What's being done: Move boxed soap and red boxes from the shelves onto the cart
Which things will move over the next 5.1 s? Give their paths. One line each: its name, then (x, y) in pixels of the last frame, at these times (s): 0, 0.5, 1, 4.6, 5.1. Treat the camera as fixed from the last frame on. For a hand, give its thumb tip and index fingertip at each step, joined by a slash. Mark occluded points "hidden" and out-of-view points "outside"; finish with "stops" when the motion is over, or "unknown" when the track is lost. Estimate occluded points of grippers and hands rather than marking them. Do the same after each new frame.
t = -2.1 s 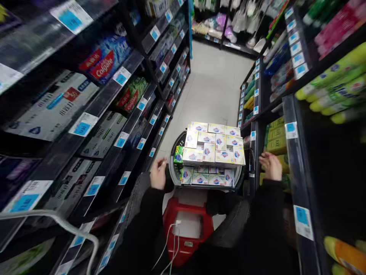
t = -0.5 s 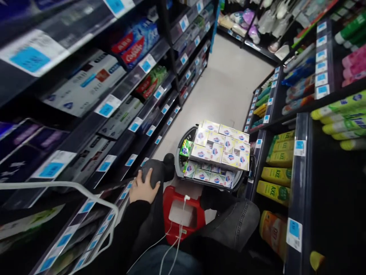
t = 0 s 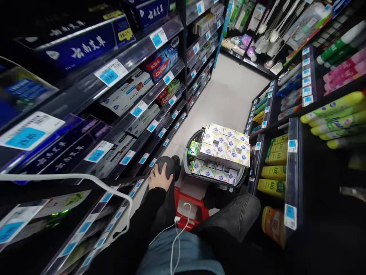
small bunch of white soap boxes: hidden (207, 206) (192, 207) hidden hidden
left hand: (171, 174)/(164, 163) (193, 204)/(196, 189) (193, 206)/(189, 194) unknown

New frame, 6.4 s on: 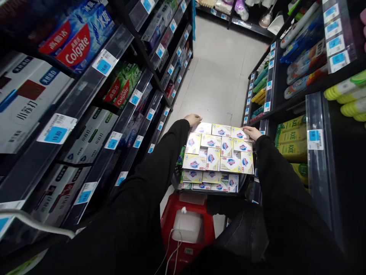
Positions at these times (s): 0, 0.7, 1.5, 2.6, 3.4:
left hand: (201, 118)/(200, 119) (154, 185)/(146, 176) (154, 225)/(139, 208) (153, 183)/(141, 175) (154, 178)/(143, 173)
right hand: (241, 129)/(238, 130) (267, 201)/(268, 197) (243, 221)/(255, 211) (237, 211)/(246, 204) (238, 212)/(247, 206)

